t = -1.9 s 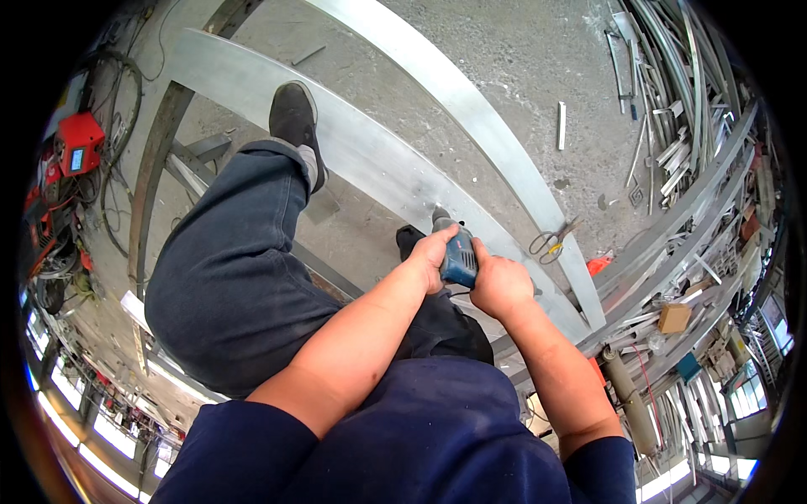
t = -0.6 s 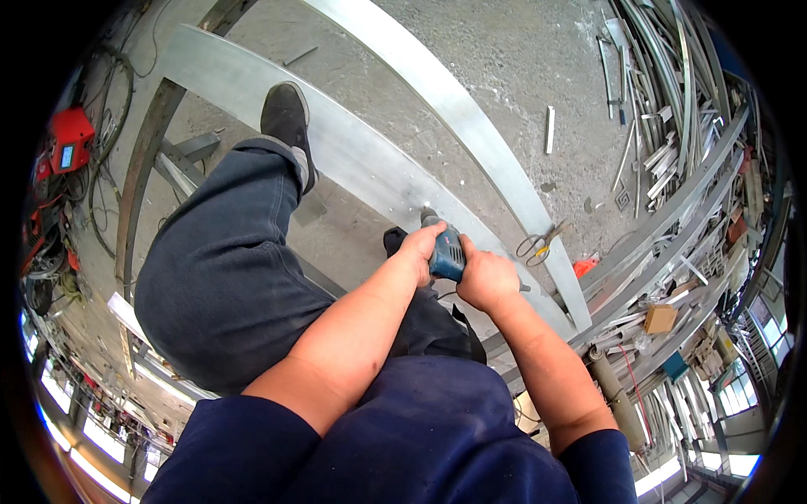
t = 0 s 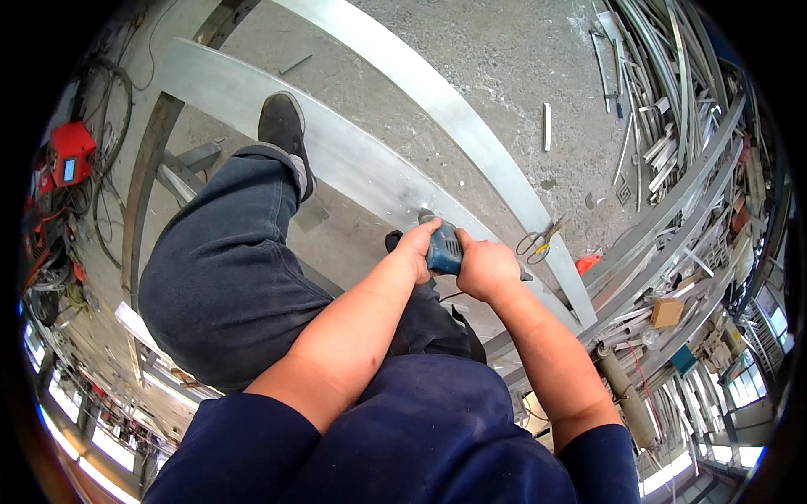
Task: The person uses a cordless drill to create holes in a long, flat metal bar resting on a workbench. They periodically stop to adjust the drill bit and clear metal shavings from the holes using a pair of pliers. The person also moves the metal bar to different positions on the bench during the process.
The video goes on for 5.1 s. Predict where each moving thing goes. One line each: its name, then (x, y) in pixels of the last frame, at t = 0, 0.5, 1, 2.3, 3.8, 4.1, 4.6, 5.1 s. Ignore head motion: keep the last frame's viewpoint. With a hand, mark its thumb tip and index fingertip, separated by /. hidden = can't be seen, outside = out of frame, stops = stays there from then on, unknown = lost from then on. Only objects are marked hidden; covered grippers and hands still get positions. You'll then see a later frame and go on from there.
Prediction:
right hand: (471, 272)/(463, 234) (467, 276)/(462, 238) (465, 279)/(462, 239) (462, 282)/(461, 243) (470, 271)/(463, 235) (468, 275)/(461, 237) (464, 282)/(461, 241) (462, 286)/(460, 244)

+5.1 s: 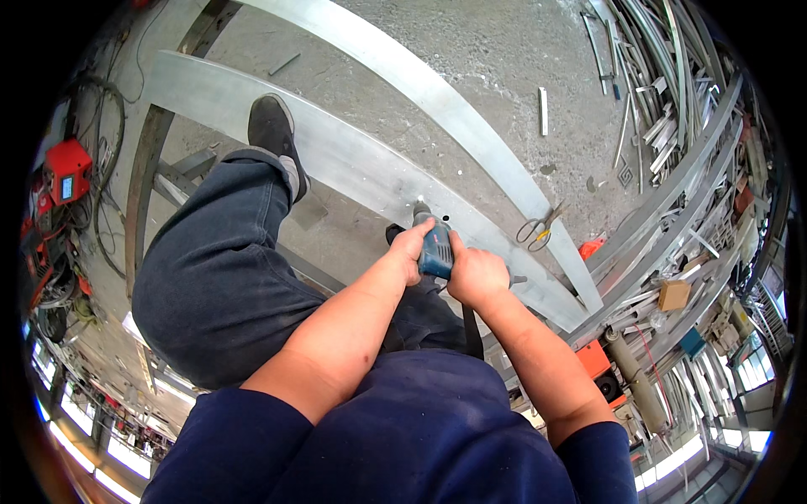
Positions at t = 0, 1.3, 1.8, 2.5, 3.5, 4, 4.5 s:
right hand: (460, 278)/(457, 236) (466, 270)/(458, 228) (464, 277)/(459, 234) (471, 265)/(460, 225) (470, 266)/(458, 226) stops

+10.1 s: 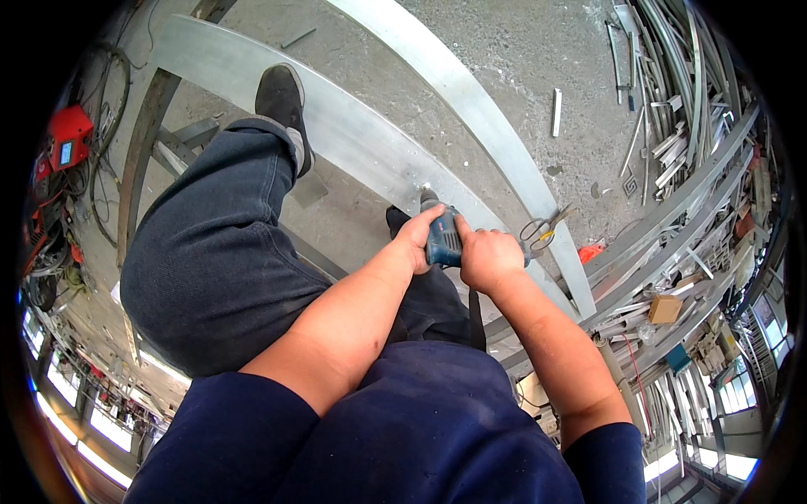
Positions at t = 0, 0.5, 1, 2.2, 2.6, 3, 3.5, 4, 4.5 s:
right hand: (475, 260)/(464, 219) (476, 262)/(463, 218) (475, 261)/(462, 219) (481, 247)/(469, 215) (481, 243)/(469, 214) (481, 246)/(468, 213) (480, 254)/(467, 215) (470, 272)/(468, 224) (463, 280)/(469, 233)

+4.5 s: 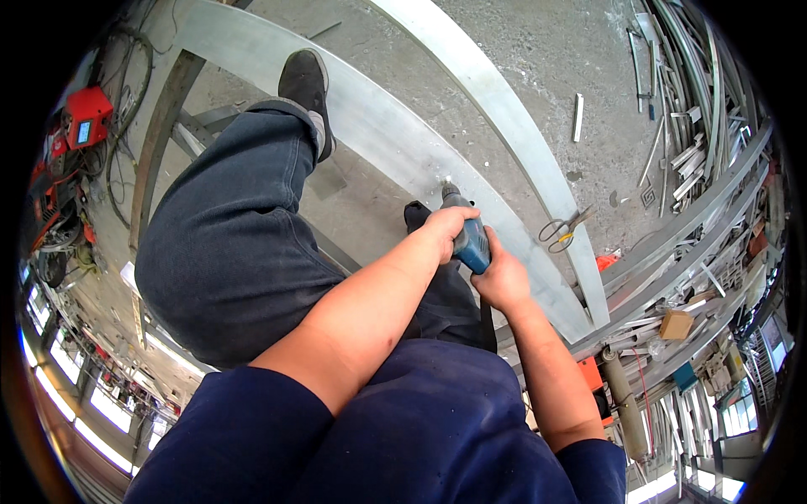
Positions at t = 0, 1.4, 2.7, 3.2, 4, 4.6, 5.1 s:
blue and gray electric drill: (468, 236) (462, 219) (497, 245) (485, 247) (502, 264) (521, 270) (525, 275)
metal shears with yellow-marked handle: (564, 229) (564, 229) (564, 229) (567, 229) (599, 296) (604, 328) (595, 325)
left hand: (476, 206)/(475, 220) (469, 190)/(474, 204) (517, 236)/(506, 235) (486, 305)/(482, 239) (479, 308)/(507, 238) (490, 309)/(527, 239) (489, 308)/(532, 245)
right hand: (482, 275)/(490, 227) (489, 255)/(488, 212) (493, 296)/(517, 257) (549, 242)/(557, 248) (571, 296)/(585, 283) (561, 354)/(598, 336) (567, 343)/(577, 344)

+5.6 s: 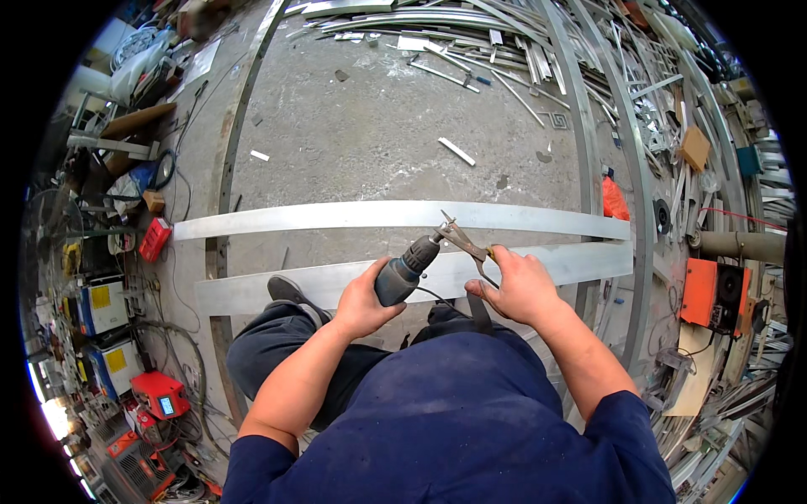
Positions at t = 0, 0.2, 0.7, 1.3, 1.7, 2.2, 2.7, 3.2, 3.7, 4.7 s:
metal shears with yellow-marked handle: (477, 252) (475, 252) (483, 257) (485, 255) (485, 263) (479, 264) (480, 266) (481, 263) (484, 268) (485, 261)
left hand: (403, 306)/(389, 259) (403, 308)/(390, 261) (401, 307)/(389, 262) (397, 318)/(398, 268) (396, 302)/(386, 256) (397, 303)/(388, 261) (396, 302)/(387, 263) (398, 301)/(388, 261) (397, 302)/(389, 264) (397, 322)/(401, 271)
right hand: (469, 284)/(495, 259) (470, 280)/(498, 264) (473, 283)/(494, 280) (478, 274)/(493, 248) (473, 284)/(498, 280) (463, 284)/(497, 282) (467, 285)/(501, 286) (467, 283)/(500, 281) (472, 279)/(496, 299) (482, 275)/(500, 261)

